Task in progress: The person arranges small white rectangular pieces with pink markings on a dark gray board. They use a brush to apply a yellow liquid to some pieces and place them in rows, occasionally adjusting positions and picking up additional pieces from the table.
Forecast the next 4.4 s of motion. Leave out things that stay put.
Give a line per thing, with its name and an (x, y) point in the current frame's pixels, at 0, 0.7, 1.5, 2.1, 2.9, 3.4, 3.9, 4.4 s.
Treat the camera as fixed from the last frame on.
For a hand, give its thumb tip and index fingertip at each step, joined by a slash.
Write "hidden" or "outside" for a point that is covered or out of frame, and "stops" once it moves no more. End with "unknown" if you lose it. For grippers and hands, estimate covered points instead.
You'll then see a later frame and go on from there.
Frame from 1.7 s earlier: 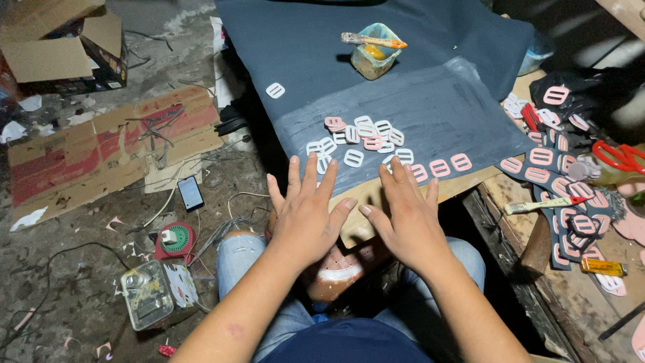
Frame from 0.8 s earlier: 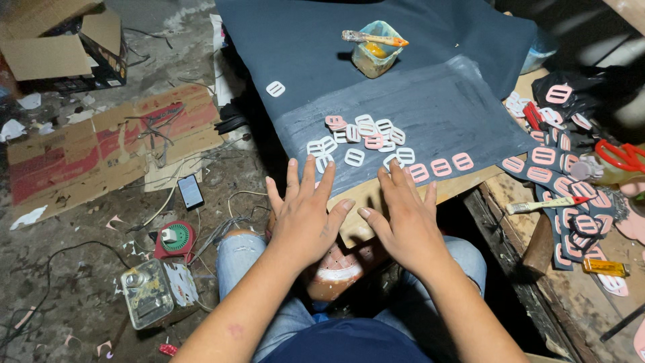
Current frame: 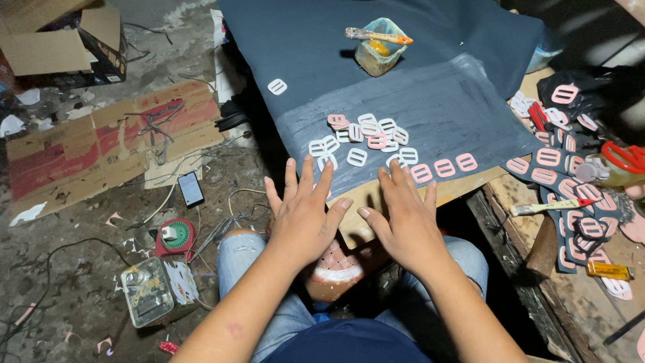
pink and white slotted buckle piece: (357, 157) (357, 157) (360, 165) (341, 197) (344, 184) stops
left hand: (348, 203)/(327, 164) (312, 184)/(308, 190) (321, 198)/(322, 202) (333, 202)/(337, 201) (321, 204)/(320, 188) stops
right hand: (364, 213)/(383, 170) (364, 179)/(370, 160) (364, 171)/(370, 165) (358, 210)/(351, 197) (357, 185)/(364, 185) stops

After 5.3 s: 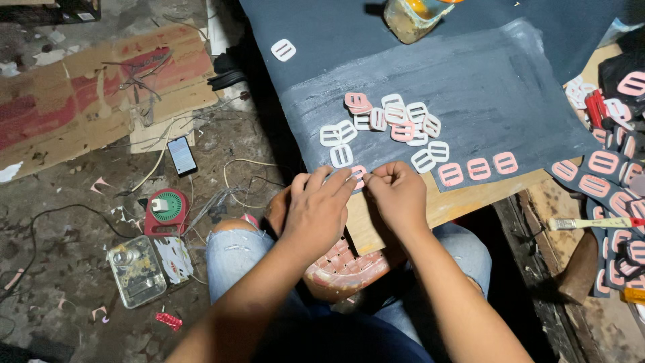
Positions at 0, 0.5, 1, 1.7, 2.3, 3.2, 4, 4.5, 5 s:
left hand: (343, 204)/(354, 178) (346, 204)/(352, 179) (337, 190)/(342, 172) (313, 167)/(310, 160) (323, 174)/(314, 167) (321, 174)/(313, 169) (322, 179)/(316, 173) (336, 192)/(339, 174) (345, 215)/(346, 187)
right hand: (368, 176)/(376, 179) (363, 174)/(366, 173) (352, 205)/(357, 178) (445, 267)/(460, 256) outside outside outside (426, 226)/(432, 220) (335, 158)/(348, 148)

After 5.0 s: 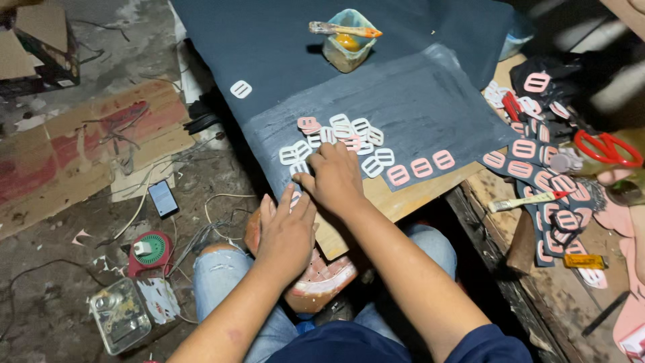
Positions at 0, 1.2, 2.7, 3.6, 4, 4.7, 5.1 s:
plastic tub of yellow glue: (349, 42) (349, 42) (349, 42) (353, 44) (361, 41) (362, 212) (360, 215)
orange-handled glue brush: (346, 30) (346, 30) (346, 30) (346, 30) (353, 26) (356, 228) (353, 238)
pink and white slotted buckle piece: (299, 169) (311, 199) (327, 219) (286, 206) (286, 206) (321, 201) (342, 199)
left hand: (315, 227)/(313, 201) (305, 205)/(308, 194) (323, 223)/(329, 205) (288, 217)/(289, 201) (286, 216)/(289, 202) (318, 198)/(327, 189) (342, 198)/(352, 192)
right hand: (299, 176)/(310, 166) (324, 210)/(326, 189) (337, 237)/(338, 227) (347, 77)/(389, 28) (353, 53)/(396, 7) (366, 253)/(386, 211) (368, 238)/(371, 223)

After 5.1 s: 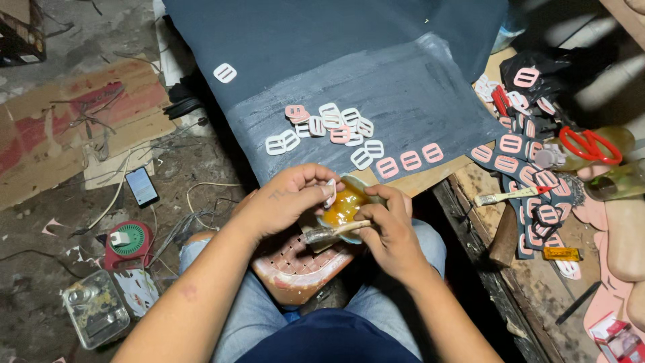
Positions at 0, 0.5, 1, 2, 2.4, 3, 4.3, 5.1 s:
orange-handled glue brush: (341, 231) (399, 203) (379, 216) (395, 240) (376, 252) (386, 226) (388, 254) (385, 224)
pink and white slotted buckle piece: (331, 192) (309, 190) (300, 215) (310, 216) (314, 216) (318, 223) (326, 226) (328, 227)
left hand: (330, 190)/(340, 184) (309, 197)/(311, 177) (299, 218)/(297, 203) (306, 219)/(306, 204) (309, 219)/(309, 206) (313, 223)/(314, 212) (323, 226)/(328, 215) (324, 223)/(328, 215)
right hand: (356, 231)/(359, 216) (415, 229)/(420, 203) (388, 233)/(387, 219) (401, 259)/(401, 248) (384, 275)/(383, 263) (391, 248)/(392, 235) (391, 272)/(395, 259) (390, 241)/(389, 220)

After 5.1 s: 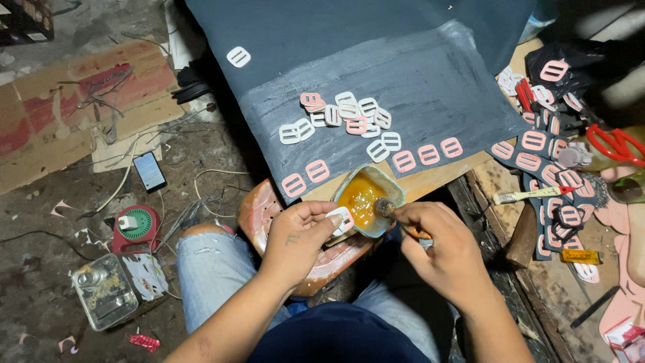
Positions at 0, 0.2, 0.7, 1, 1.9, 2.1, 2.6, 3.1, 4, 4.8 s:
orange-handled glue brush: (403, 221) (395, 220) (420, 252) (416, 260) (404, 253) (399, 257) (402, 260) (431, 244) (412, 236) (392, 224)
pink and white slotted buckle piece: (340, 220) (341, 220) (340, 219) (345, 220) (344, 222) (341, 219) (341, 214) (351, 210) (368, 229) (345, 214)
left hand: (336, 216)/(340, 208) (336, 218)/(340, 209) (336, 218)/(339, 208) (340, 219)/(342, 208) (338, 221)/(343, 211) (338, 218)/(343, 210) (333, 217)/(337, 206) (337, 214)/(343, 200) (354, 234)/(361, 226) (333, 218)/(339, 207)
right hand: (405, 237)/(404, 216) (397, 235)/(394, 215) (418, 268)/(424, 246) (415, 277)/(426, 264) (404, 273)/(409, 258) (399, 279)/(404, 265) (401, 272)/(415, 261) (413, 244)/(412, 228) (381, 237)/(381, 228) (363, 244)/(396, 176)

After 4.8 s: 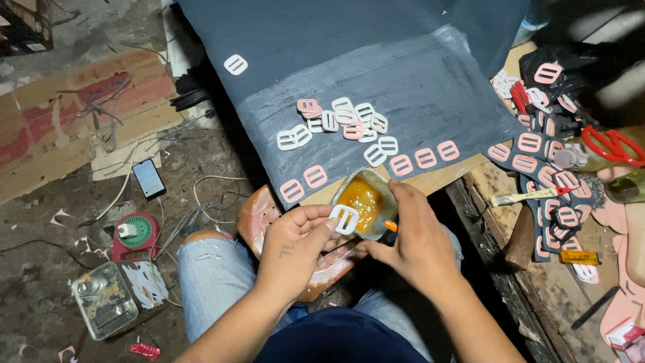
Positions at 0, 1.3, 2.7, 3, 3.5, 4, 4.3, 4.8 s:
plastic tub of yellow glue: (365, 203) (485, 97) stops
orange-handled glue brush: (390, 229) (541, 125) (524, 139) stops
pink and white slotted buckle piece: (344, 219) (338, 212) (412, 190) stops
pink and white slotted buckle piece: (287, 140) (287, 140) (287, 139) (287, 141) (334, 192) (348, 174) (342, 167) (340, 167)
left hand: (332, 223)/(337, 212) (327, 224)/(328, 217) (285, 163)/(281, 142) (289, 152)/(283, 127) (322, 185)/(334, 189) (314, 195)/(315, 182) (326, 219)/(328, 206) (325, 220)/(328, 207)
right hand: (362, 248)/(394, 180) (572, 114)/(563, 125) (389, 214)/(395, 202) (363, 234)/(370, 222) (356, 203)/(354, 190) (360, 176)/(361, 175) (353, 168)/(362, 168) (351, 167)/(360, 171)

